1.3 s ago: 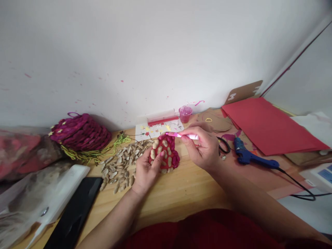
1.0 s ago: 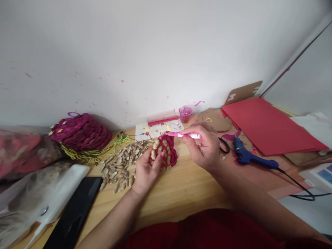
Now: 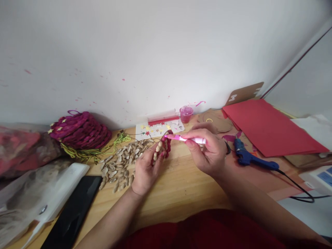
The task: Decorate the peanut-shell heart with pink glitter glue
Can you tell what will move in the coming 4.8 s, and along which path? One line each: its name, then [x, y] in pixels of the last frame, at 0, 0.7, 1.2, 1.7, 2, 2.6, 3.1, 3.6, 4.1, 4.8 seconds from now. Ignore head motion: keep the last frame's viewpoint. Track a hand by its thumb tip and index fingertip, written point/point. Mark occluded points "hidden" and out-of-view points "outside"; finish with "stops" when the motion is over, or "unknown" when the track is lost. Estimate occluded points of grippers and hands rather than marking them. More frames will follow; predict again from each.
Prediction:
pink and white glue brush pen: [186, 139] [188, 138] [189, 136] [188, 135] [188, 133] [188, 134] [187, 132] [186, 130] stops
right hand: [186, 140]/[183, 139] [187, 138]/[184, 139] [190, 136]/[187, 136] [189, 135]/[186, 135] [190, 134]/[187, 134] [190, 134]/[187, 134] [191, 131]/[187, 131] [192, 126]/[188, 126] [190, 125]/[186, 126] [190, 124]/[186, 126]

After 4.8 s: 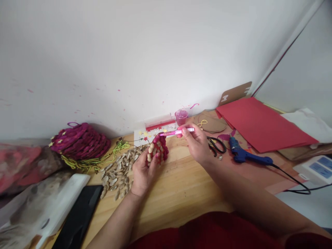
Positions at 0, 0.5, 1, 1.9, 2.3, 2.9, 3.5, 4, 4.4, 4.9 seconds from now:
pink and white glue brush pen: [177, 132] [179, 132] [180, 132] [180, 132] [178, 132] [183, 129] [182, 132] [181, 132] [178, 134] [196, 112]
left hand: [156, 154]/[156, 151] [158, 155]/[156, 148] [158, 156]/[158, 148] [158, 156]/[158, 149] [157, 155]/[157, 149] [156, 152]/[155, 151] [158, 155]/[157, 153] [158, 155]/[157, 152] [159, 153]/[158, 150] [154, 147]/[155, 146]
right hand: [182, 127]/[180, 129] [184, 131]/[181, 131] [184, 131]/[181, 130] [184, 131]/[181, 130] [183, 130]/[179, 130] [188, 126]/[184, 127] [185, 130]/[182, 131] [184, 131]/[181, 132] [182, 132]/[180, 133] [196, 105]/[197, 109]

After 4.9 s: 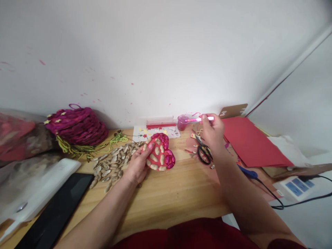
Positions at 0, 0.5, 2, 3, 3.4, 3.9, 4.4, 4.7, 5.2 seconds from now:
pink and white glue brush pen: [200, 120] [185, 117] [175, 142] [175, 145] [180, 141] [181, 142] [182, 141] [182, 142] [180, 143]
left hand: [156, 144]/[155, 144] [154, 143]/[153, 147] [162, 153]/[160, 154] [161, 156]/[159, 159] [162, 155]/[159, 156] [159, 152]/[157, 153] [159, 153]/[159, 151] stops
right hand: [202, 114]/[201, 118] [182, 117]/[186, 119] [178, 141]/[175, 140] [177, 143]/[174, 144] [184, 137]/[182, 139] [183, 139]/[181, 141] [185, 140]/[182, 140] stops

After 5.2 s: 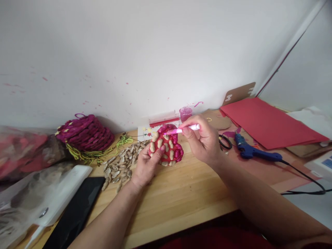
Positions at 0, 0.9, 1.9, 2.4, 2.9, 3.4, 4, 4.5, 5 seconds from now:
left hand: [165, 147]/[165, 147] [164, 146]/[164, 146] [163, 145]/[164, 143] [164, 146]/[164, 144] [163, 144]/[162, 142] [162, 143]/[160, 140] [163, 144]/[161, 141] [163, 144]/[161, 140] [162, 144]/[159, 145]
right hand: [184, 128]/[182, 129] [184, 128]/[181, 128] [184, 128]/[182, 129] [183, 128]/[182, 130] [179, 130]/[178, 132] [176, 133]/[176, 134] [176, 132]/[176, 134] [178, 132]/[176, 134] [181, 127]/[180, 129]

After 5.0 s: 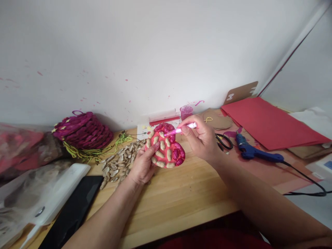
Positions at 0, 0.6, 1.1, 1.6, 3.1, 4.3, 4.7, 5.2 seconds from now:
left hand: [162, 143]/[159, 144] [163, 143]/[158, 147] [163, 144]/[156, 150] [161, 143]/[158, 147] [165, 146]/[163, 145] [165, 145]/[162, 145] [166, 146]/[162, 147] [167, 147]/[165, 145]

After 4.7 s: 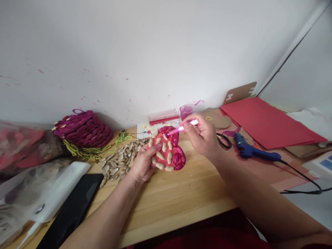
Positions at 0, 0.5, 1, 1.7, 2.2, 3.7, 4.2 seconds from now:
pink and white glue brush pen: [182, 128] [181, 130] [181, 130] [180, 130] [179, 132] stops
right hand: [184, 123]/[183, 127] [182, 126]/[181, 128] [181, 126]/[181, 129] [181, 126]/[181, 129] [179, 129]/[179, 131] [176, 131]/[175, 133] [175, 132]/[174, 134]

